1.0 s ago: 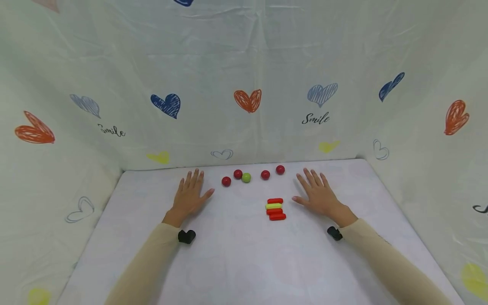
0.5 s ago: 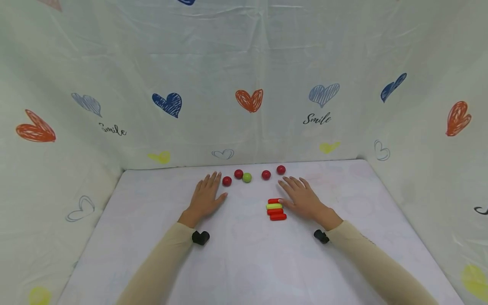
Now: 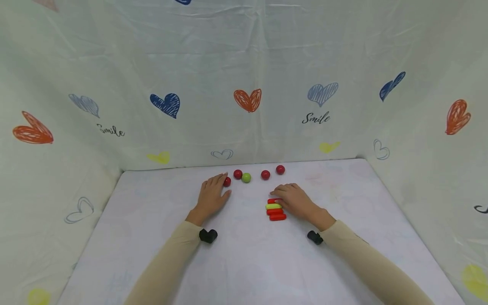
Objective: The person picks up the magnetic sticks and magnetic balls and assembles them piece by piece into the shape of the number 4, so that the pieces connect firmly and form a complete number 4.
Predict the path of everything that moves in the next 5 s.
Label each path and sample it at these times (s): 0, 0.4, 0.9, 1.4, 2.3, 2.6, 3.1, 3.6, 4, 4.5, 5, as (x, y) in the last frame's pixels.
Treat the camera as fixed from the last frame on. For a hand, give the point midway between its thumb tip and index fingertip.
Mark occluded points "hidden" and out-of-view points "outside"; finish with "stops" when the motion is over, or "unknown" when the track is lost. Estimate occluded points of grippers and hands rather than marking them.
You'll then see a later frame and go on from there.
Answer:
red magnetic ball: (227, 182) (227, 183) (228, 189) (229, 198) (231, 206) stops
red magnetic ball: (265, 175) (265, 175) (265, 175) (265, 175) (265, 175) (265, 175) (265, 175) (265, 177) (262, 186) (258, 197) (255, 200)
red magnetic stick: (274, 201) (274, 201) (270, 198) (253, 200) (242, 205) stops
left hand: (225, 183) (225, 184) (227, 191) (227, 199) (231, 207) stops
right hand: (271, 201) (272, 203) (269, 201) (253, 202) (241, 206) (242, 203) (260, 181) (262, 181) (259, 189) (253, 201) (250, 203)

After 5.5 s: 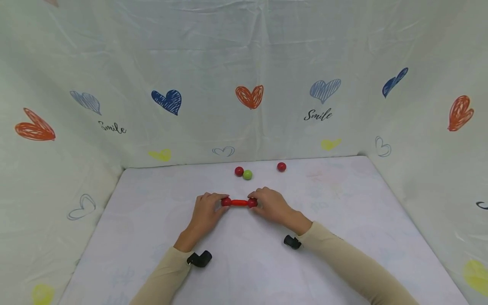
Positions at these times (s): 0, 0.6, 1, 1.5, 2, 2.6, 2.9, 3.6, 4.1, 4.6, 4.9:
red magnetic ball: (252, 202) (244, 211) (234, 217) (228, 219) stops
red magnetic stick: (239, 202) (232, 206) (228, 206) stops
yellow-green magnetic stick: (276, 203) (276, 203) (276, 203) (276, 203) (276, 203) (274, 202) (273, 202) (260, 204) (246, 212) (241, 216) (242, 216)
left hand: (225, 204) (218, 203) (218, 198) (222, 196) (224, 213) (228, 220) stops
right hand: (248, 206) (238, 214) (232, 220) (232, 219) (266, 204) (277, 205) (276, 204) (261, 206) (246, 213) (241, 217) (245, 210)

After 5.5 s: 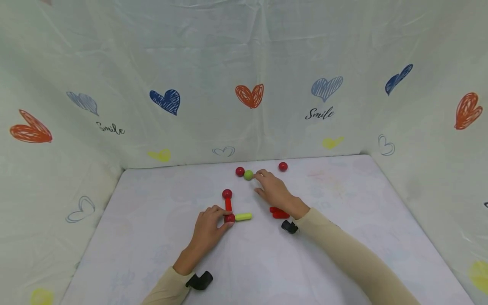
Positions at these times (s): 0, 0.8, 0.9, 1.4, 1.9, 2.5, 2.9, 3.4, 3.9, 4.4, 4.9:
green magnetic ball: (249, 175) (248, 176) (248, 178) (253, 186) (260, 202) (257, 214) stops
red magnetic stick: (275, 209) (275, 209) (275, 209) (275, 209) (275, 209) (275, 209) (275, 209) (275, 209) (277, 208) (275, 206) (272, 198)
right hand: (251, 186) (245, 179) (245, 180) (249, 188) (257, 204) (253, 216) (253, 216) (264, 210) (275, 211) (271, 209) (266, 200)

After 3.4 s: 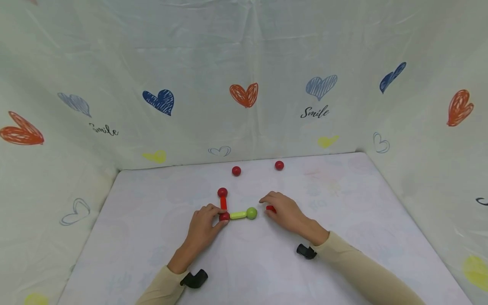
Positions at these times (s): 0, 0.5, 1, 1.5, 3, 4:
red magnetic stick: (271, 208) (273, 207) (271, 206) (268, 198) (250, 198) (251, 199)
right hand: (261, 210) (272, 210) (268, 208) (263, 199) (247, 196) (247, 199)

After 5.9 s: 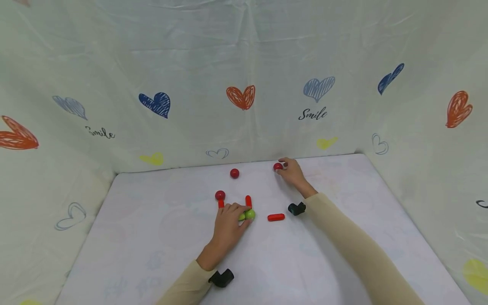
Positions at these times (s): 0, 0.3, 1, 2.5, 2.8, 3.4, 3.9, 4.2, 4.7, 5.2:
red magnetic ball: (278, 167) (277, 166) (255, 185) (248, 191) stops
red magnetic stick: (276, 217) (276, 217) (276, 217) (276, 217) (275, 217) (271, 218) (263, 228) (259, 230) (254, 230) (252, 231)
right hand: (277, 166) (274, 167) (251, 184) (261, 207) (267, 217) (266, 220) (257, 227) (255, 228) stops

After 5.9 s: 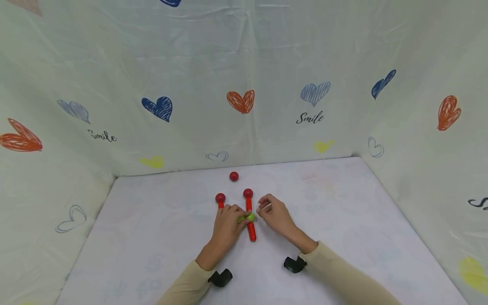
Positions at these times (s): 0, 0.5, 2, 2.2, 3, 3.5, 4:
red magnetic ball: (234, 176) (234, 176) (235, 180) (237, 179) (257, 186) (262, 207) (264, 228)
right hand: (256, 209) (247, 188) (230, 181) (232, 179) (253, 186) (258, 209) (261, 230)

